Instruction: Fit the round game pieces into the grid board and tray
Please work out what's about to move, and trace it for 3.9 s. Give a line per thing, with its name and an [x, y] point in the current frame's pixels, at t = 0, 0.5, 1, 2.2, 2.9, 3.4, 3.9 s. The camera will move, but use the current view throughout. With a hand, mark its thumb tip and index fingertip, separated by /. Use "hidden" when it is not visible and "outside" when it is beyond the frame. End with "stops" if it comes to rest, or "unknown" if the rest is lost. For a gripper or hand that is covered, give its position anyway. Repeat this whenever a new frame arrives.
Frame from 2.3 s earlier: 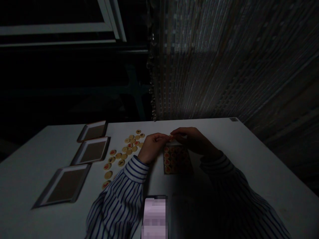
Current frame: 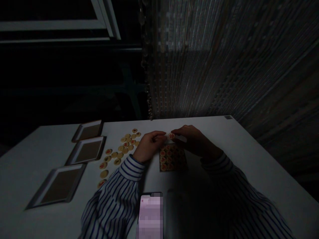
round wooden chess piece with red character: [172, 136] [179, 140] hidden hidden hidden hidden hidden
left hand: [166, 138]/[167, 134] [162, 145]/[164, 140] [161, 146]/[163, 142] [162, 147]/[163, 144] [162, 147]/[163, 145] [162, 147]/[163, 146] [163, 147]/[162, 148]
right hand: [175, 140]/[170, 134] [180, 141]/[180, 141] [182, 147]/[180, 144] stops

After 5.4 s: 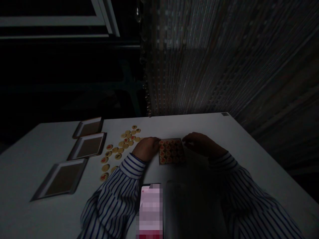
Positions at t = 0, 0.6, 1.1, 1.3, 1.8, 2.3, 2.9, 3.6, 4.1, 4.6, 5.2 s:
left hand: [160, 144]/[162, 142] [157, 157]/[158, 151] [158, 159]/[159, 153] stops
right hand: [187, 144]/[183, 142] [183, 148]/[180, 147] [183, 148]/[180, 147] [183, 149]/[181, 147] [184, 149]/[182, 147] [183, 156]/[180, 155] [184, 156]/[180, 155] [186, 157]/[182, 155] [184, 157]/[180, 156] [184, 156]/[180, 154] [185, 160]/[183, 160]

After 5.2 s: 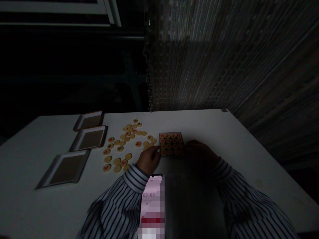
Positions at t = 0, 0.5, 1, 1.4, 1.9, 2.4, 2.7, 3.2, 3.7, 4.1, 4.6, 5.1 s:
left hand: [159, 153]/[161, 147] [163, 158]/[163, 148] [162, 158]/[163, 145] [162, 157]/[162, 145] [163, 156]/[164, 144] [163, 155]/[165, 143] [163, 155]/[165, 143] [163, 155]/[165, 143] [163, 154]/[165, 142] [164, 155]/[164, 144] [156, 153]/[156, 144] [138, 153]/[139, 145]
right hand: [185, 152]/[183, 153] [185, 154]/[181, 143] [185, 154]/[181, 143] [184, 153]/[181, 143] [185, 152]/[182, 141] [186, 151]/[182, 142] [185, 151]/[182, 141] [185, 151]/[182, 141] [185, 151]/[181, 143] [185, 152]/[184, 141] [189, 144]/[189, 132] [175, 136]/[172, 128]

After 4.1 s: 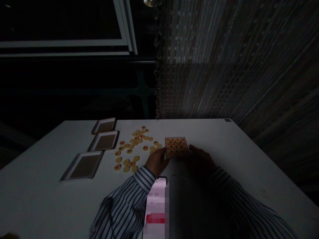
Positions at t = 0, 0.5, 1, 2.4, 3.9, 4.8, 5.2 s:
printed Chinese chess box lid: [104, 126] [104, 126] [104, 126] [104, 126] [103, 125] [99, 118] [100, 115]
left hand: [168, 159]/[168, 149] [162, 156]/[161, 148] [146, 154]/[147, 148] [87, 139]/[84, 135] [92, 128]/[95, 130] [85, 121]/[87, 120] [85, 117]/[89, 119]
right hand: [188, 158]/[187, 148] [191, 149]/[192, 139] [179, 141]/[177, 134] [117, 132]/[119, 131] [112, 126]/[114, 129] [110, 118]/[111, 122] [112, 113]/[113, 118]

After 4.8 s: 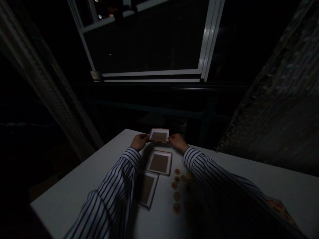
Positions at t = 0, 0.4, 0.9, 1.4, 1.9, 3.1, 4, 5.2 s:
printed Chinese chess box lid: [159, 136] [163, 135] [173, 132] [186, 136] [206, 147] [266, 163] [277, 177] [289, 203]
left hand: [148, 137]/[148, 135] [152, 135]/[153, 137] [162, 137]/[162, 135] [176, 146]/[173, 142] [193, 158]/[188, 150] [250, 169]/[236, 158] [260, 169]/[250, 162] [264, 179]/[250, 162]
right hand: [169, 139]/[168, 143] [175, 136]/[174, 141] [186, 135]/[183, 135] [202, 141]/[199, 137] [231, 160]/[224, 152] [301, 199]/[292, 177] [313, 196]/[299, 180] outside/[296, 177]

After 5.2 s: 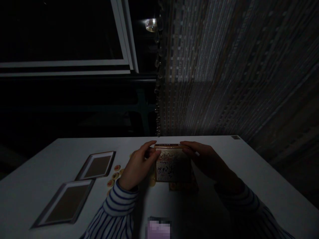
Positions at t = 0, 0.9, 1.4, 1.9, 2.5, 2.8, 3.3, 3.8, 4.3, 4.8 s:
printed Chinese chess box lid: [173, 163] [169, 151] [170, 153] [169, 149] [169, 148] [171, 161] [169, 158] [169, 152] [175, 157] [176, 157]
left hand: [159, 152]/[157, 141] [160, 156]/[163, 146] [164, 160]/[168, 147] [156, 155]/[158, 143] [156, 157]/[156, 141] [156, 155]/[156, 142] [152, 149]/[151, 141] [150, 144]/[149, 139] [159, 154]/[159, 150] [163, 159]/[165, 156]
right hand: [186, 151]/[180, 143] [181, 158]/[177, 145] [180, 160]/[175, 150] [184, 157]/[179, 144] [186, 156]/[181, 144] [187, 157]/[179, 143] [188, 150]/[185, 136] [188, 149]/[185, 134] [190, 147]/[184, 135] [188, 149]/[182, 138]

